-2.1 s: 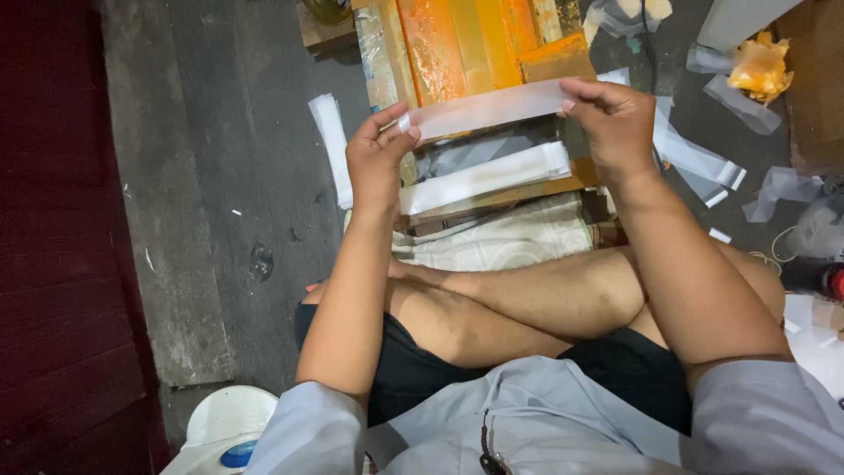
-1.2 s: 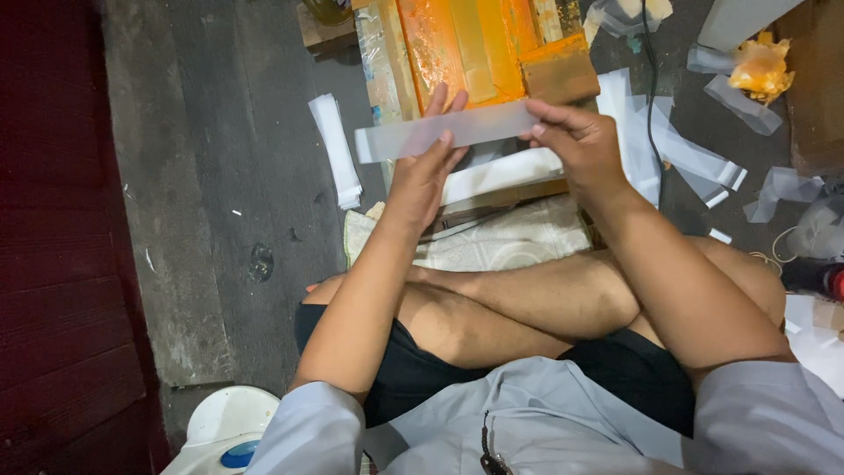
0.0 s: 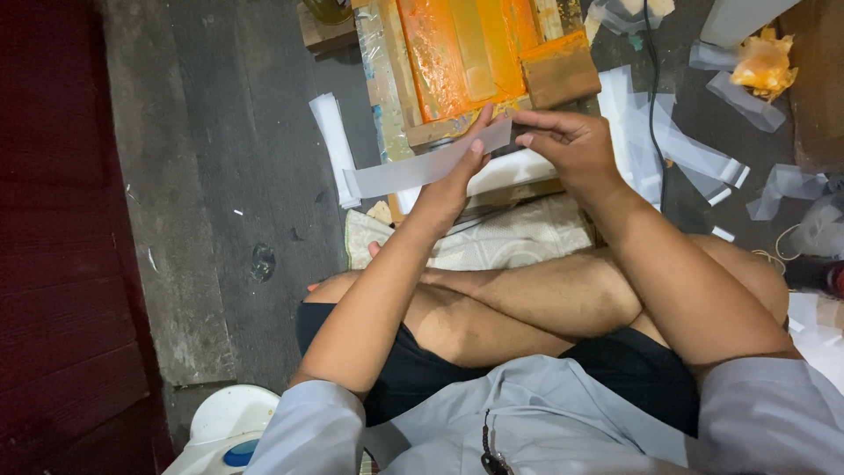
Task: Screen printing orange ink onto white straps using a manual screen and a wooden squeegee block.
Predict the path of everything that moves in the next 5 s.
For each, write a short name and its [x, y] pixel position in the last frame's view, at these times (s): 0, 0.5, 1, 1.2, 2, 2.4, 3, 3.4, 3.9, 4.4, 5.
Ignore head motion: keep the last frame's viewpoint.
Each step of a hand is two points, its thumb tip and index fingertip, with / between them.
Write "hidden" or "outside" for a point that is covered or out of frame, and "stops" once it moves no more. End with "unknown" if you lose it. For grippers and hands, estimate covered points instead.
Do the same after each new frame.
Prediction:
translucent white strap: [429, 166] [440, 162] [467, 145] [496, 127] [523, 106] [541, 124] [573, 149] [572, 124] [550, 112] [524, 110] [505, 104]
left hand: [479, 139]/[488, 105] [484, 142]/[495, 109] [472, 136]/[484, 104] [469, 138]/[482, 107] [453, 134]/[478, 119] [467, 141]/[488, 120] [491, 160]/[504, 157] [492, 155]/[501, 122] [471, 140]/[476, 109] [452, 135]/[470, 139] [436, 139]/[435, 132]
right hand: [525, 140]/[525, 113] [508, 148]/[510, 136] [546, 120]/[549, 111] [577, 102]/[577, 92] [604, 85]/[582, 56] [546, 123]/[540, 68] [506, 161]/[490, 112] [545, 122]/[520, 90] [616, 73]/[584, 42] [615, 66]/[592, 93] [605, 100]/[594, 44]

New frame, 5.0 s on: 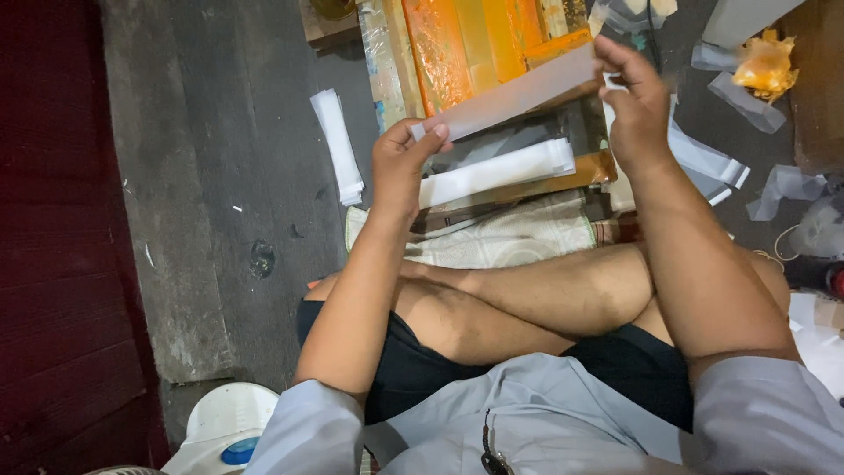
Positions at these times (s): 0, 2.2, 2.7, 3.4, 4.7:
translucent white strap: [508, 100] [457, 67] [455, 63] [461, 61] [461, 51]
wooden printing screen with orange ink: [475, 33] hidden outside outside outside
wooden squeegee block: [561, 50] hidden hidden hidden outside
left hand: [439, 134]/[438, 128] [480, 139]/[475, 111] [488, 151]/[480, 123] [489, 150]/[477, 120] [483, 143]/[474, 113]

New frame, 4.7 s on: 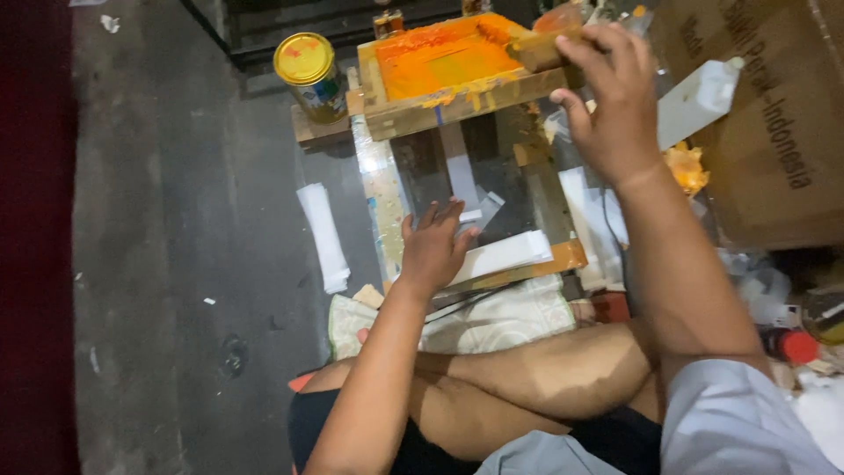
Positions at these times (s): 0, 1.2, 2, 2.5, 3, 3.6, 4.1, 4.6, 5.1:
translucent white strap: [456, 158] [461, 199] hidden hidden hidden hidden hidden hidden hidden
wooden printing screen with orange ink: [451, 66] [447, 103] [444, 124] stops
wooden squeegee block: [546, 49] [535, 120] [517, 169] [513, 182] [440, 127] [437, 152] [453, 199] [441, 167] [424, 132]
left hand: [474, 233]/[462, 207] [411, 194]/[393, 180] [423, 231]/[390, 207] [426, 238]/[392, 213] stops
right hand: [558, 95]/[561, 42] [545, 163]/[535, 110] [531, 202]/[501, 156] [527, 197]/[505, 173] [454, 138]/[437, 125] [450, 173]/[436, 153] [462, 207]/[455, 203] [446, 172]/[449, 171] [427, 133]/[431, 129]

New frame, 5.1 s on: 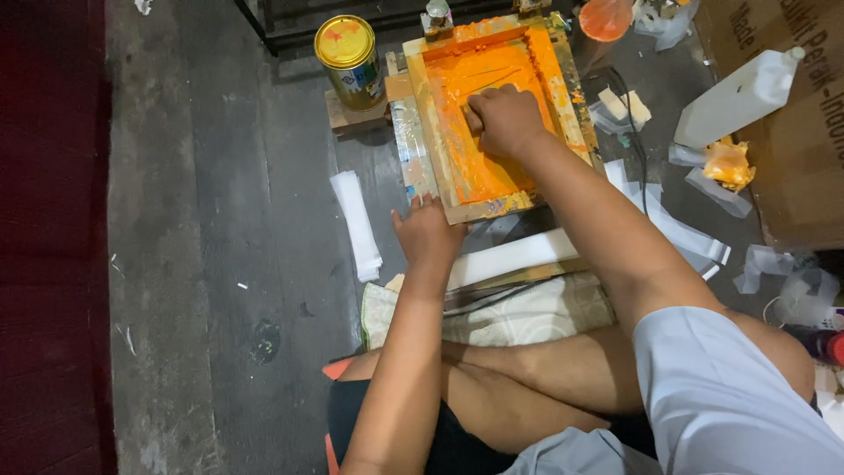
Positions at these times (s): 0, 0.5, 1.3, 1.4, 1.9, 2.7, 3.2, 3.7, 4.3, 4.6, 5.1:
wooden squeegee block: [476, 119] [504, 187] [489, 121] [481, 109] [487, 152] [487, 103] [484, 130] [503, 177] [477, 106] [489, 139] [496, 150]
right hand: [479, 120]/[483, 116] [515, 191]/[510, 187] [496, 133]/[499, 129] [491, 123]/[492, 120] [500, 178]/[493, 145] [495, 114]/[490, 112] [490, 147]/[489, 133] [507, 182]/[515, 180] [480, 111]/[484, 110] [498, 158]/[496, 148] [508, 159]/[502, 156]

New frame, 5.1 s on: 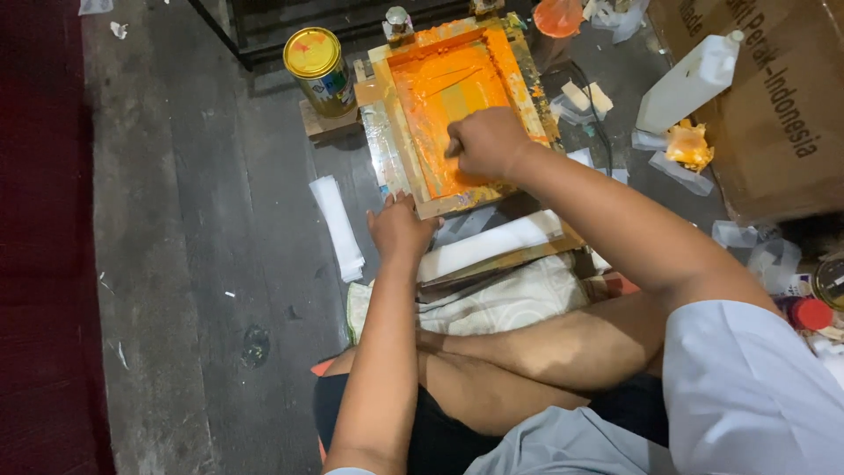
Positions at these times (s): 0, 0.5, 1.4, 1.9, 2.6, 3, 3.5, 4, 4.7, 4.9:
translucent white strap: hidden hidden hidden hidden [498, 196] [498, 196] [489, 180] [495, 176] [502, 175] [505, 178]
wooden printing screen with orange ink: [456, 116] [456, 116] [456, 116] [461, 116] [464, 107] [472, 97] [471, 92] [475, 90] stops
wooden squeegee block: [458, 146] [449, 118] [536, 158] [540, 170] [552, 147] [568, 117] [570, 103] stops
left hand: [439, 221]/[411, 197] [442, 224]/[417, 199] [441, 220]/[412, 198] [442, 217]/[411, 195] [439, 206]/[401, 183] [450, 214]/[430, 198] [505, 252]/[491, 213] [504, 243]/[488, 220] [507, 251]/[495, 225] [499, 246]/[493, 224]
right hand: [469, 154]/[464, 152] [457, 124]/[457, 127] [551, 174]/[519, 143] [547, 190]/[521, 152] [551, 169]/[540, 143] [564, 149]/[567, 120] [562, 134]/[576, 102] [565, 128]/[582, 97] stops

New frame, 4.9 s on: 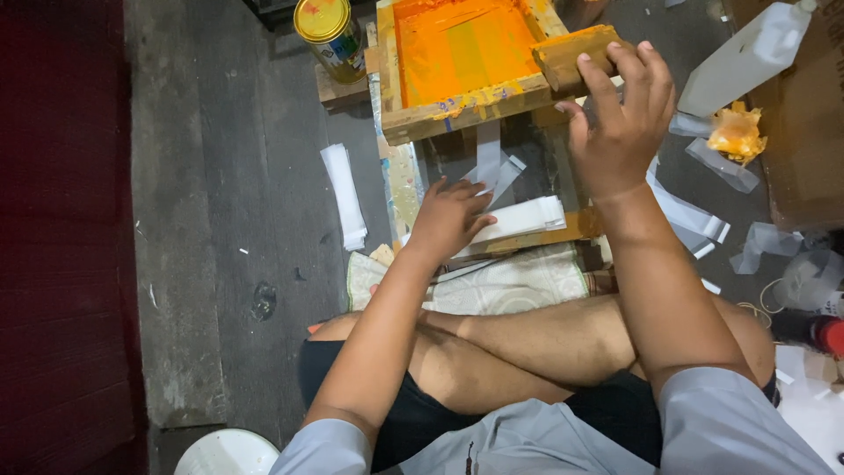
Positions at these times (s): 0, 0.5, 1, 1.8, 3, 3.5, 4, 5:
translucent white strap: [489, 148] [485, 152] [462, 189] [454, 179] [501, 179] [472, 169] [428, 163] [425, 148]
wooden printing screen with orange ink: [468, 50] [466, 56] [470, 80] [463, 87] stops
wooden squeegee block: [575, 59] [569, 70] [553, 114] [544, 144] stops
left hand: [492, 221]/[490, 197] [465, 199]/[469, 196] [431, 188]/[427, 158] [412, 174]/[406, 158] [455, 188]/[445, 180] [412, 175]/[403, 167] [375, 169]/[367, 160] [368, 163]/[364, 151]
right hand: [568, 98]/[581, 61] [562, 110]/[573, 70] [551, 124]/[549, 103] [526, 189]/[518, 123] [468, 180]/[447, 141] [476, 170]/[454, 134] [486, 162]/[460, 133] [509, 141]/[504, 133]

